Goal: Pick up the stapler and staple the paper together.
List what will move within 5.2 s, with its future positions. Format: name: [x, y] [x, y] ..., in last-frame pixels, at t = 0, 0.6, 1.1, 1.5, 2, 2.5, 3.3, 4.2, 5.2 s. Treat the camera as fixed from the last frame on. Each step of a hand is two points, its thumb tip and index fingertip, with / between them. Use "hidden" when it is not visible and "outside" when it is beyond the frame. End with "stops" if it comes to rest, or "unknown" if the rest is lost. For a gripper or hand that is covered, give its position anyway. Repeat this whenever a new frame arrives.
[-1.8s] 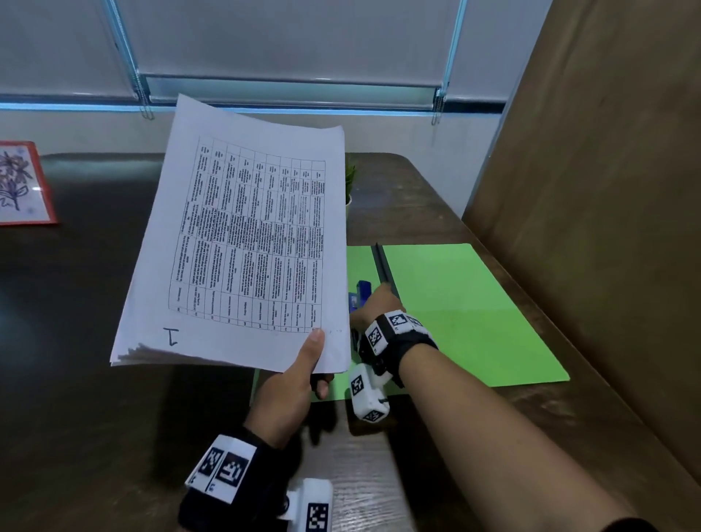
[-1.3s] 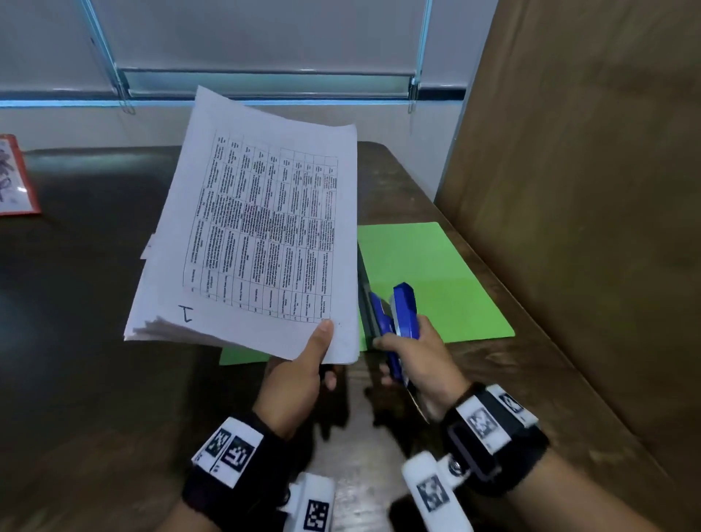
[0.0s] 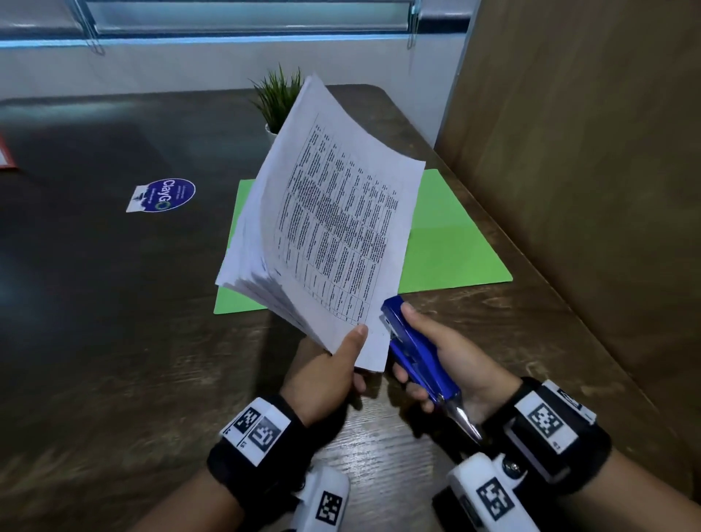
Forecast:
stack of printed white paper: [329, 219] [322, 220] [322, 214] [320, 226] [328, 232] [335, 238] [347, 248] [328, 263] [335, 276]
blue stapler: [422, 356] [408, 383] [402, 381] [407, 384] [415, 380] [438, 338] [420, 364] [425, 362] [398, 398]
left hand: [361, 323]/[367, 353] [344, 314]/[349, 311] [338, 310]/[343, 308] [341, 312]/[342, 311] [349, 315]/[351, 311] [356, 312]/[355, 317] [361, 319]/[366, 321] [352, 328]/[355, 329] [357, 337]/[371, 339]
right hand: [397, 304]/[389, 355] [375, 329]/[378, 390] [377, 324]/[364, 378] [378, 327]/[368, 382] [383, 326]/[374, 368] [414, 289]/[398, 325] [391, 316]/[379, 359] [395, 314]/[379, 354] [372, 342]/[350, 395]

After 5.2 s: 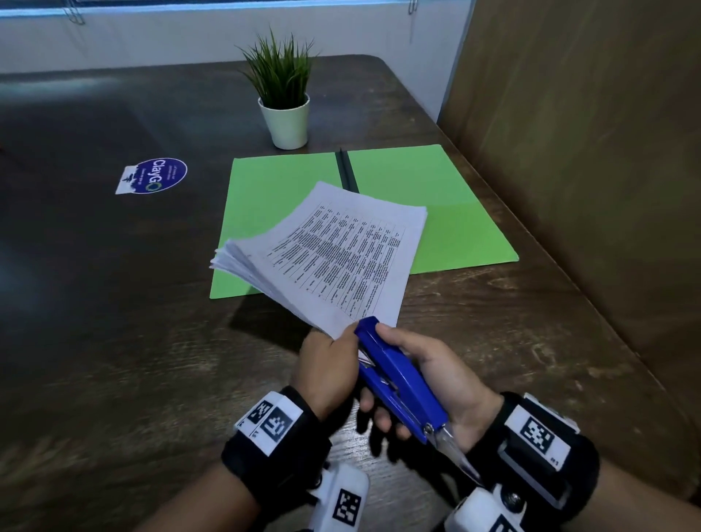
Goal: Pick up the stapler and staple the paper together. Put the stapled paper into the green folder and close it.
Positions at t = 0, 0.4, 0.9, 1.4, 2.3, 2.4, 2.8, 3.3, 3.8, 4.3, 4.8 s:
stack of printed white paper: [334, 258] [333, 264] [324, 263] [329, 270] [335, 265] [335, 266] [332, 252] [295, 136] [269, 122] [279, 111] [327, 30]
blue stapler: [402, 384] [403, 384] [399, 389] [395, 407] [399, 398] [410, 392] [440, 310] [429, 298] [416, 288] [406, 279] [356, 294]
left hand: [358, 320]/[373, 323] [362, 323]/[372, 324] [356, 322]/[363, 314] [372, 319]/[391, 391] [355, 318]/[386, 373] [351, 323]/[381, 345] [373, 314]/[373, 312] [354, 134]/[355, 127] [286, 137]/[297, 155] [237, 70]/[255, 99] outside
right hand: [373, 326]/[352, 380] [379, 325]/[361, 379] [377, 331]/[357, 382] [368, 345]/[357, 392] [376, 343]/[363, 397] [387, 336]/[376, 403] [406, 290]/[433, 309] [388, 196]/[405, 170] [305, 217]/[308, 204] [406, 306]/[418, 264] [411, 261]/[401, 259]

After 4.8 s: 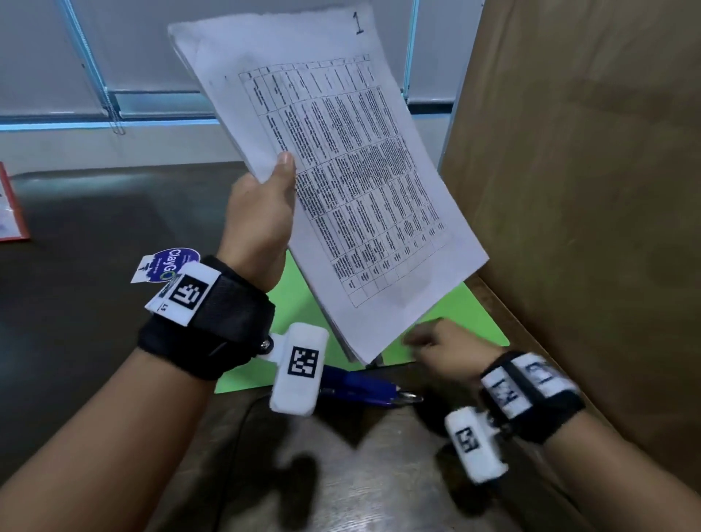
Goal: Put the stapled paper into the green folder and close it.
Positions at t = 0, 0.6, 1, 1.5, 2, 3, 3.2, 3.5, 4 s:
stack of printed white paper: [334, 181] [392, 214] [392, 188] [402, 211] [406, 219] [390, 271] [385, 279] [390, 286] [397, 288]
left hand: [287, 156]/[304, 157] [353, 177]/[370, 175] [360, 149]/[370, 158] [389, 257]/[381, 262] [400, 297]/[395, 294] [353, 262]/[351, 247] stops
right hand: [409, 355]/[399, 353] [446, 210]/[424, 228] [462, 162]/[417, 189] unknown

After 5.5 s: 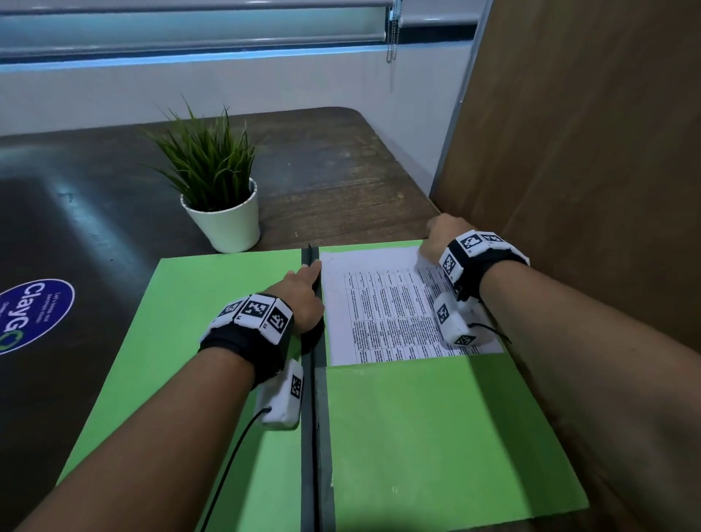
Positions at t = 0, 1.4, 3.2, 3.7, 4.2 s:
blue stapler: hidden outside outside outside [292, 404]
green folder: [315, 373] [315, 375] [316, 361] [283, 377] [283, 377]
left hand: [311, 297]/[319, 256] [76, 378]/[42, 414] [198, 396]/[202, 388] [160, 434]/[172, 418] [181, 413]/[185, 414]
right hand: [429, 248]/[431, 249] [459, 420]/[510, 376] [390, 409]/[415, 401] outside [311, 458]/[307, 438]

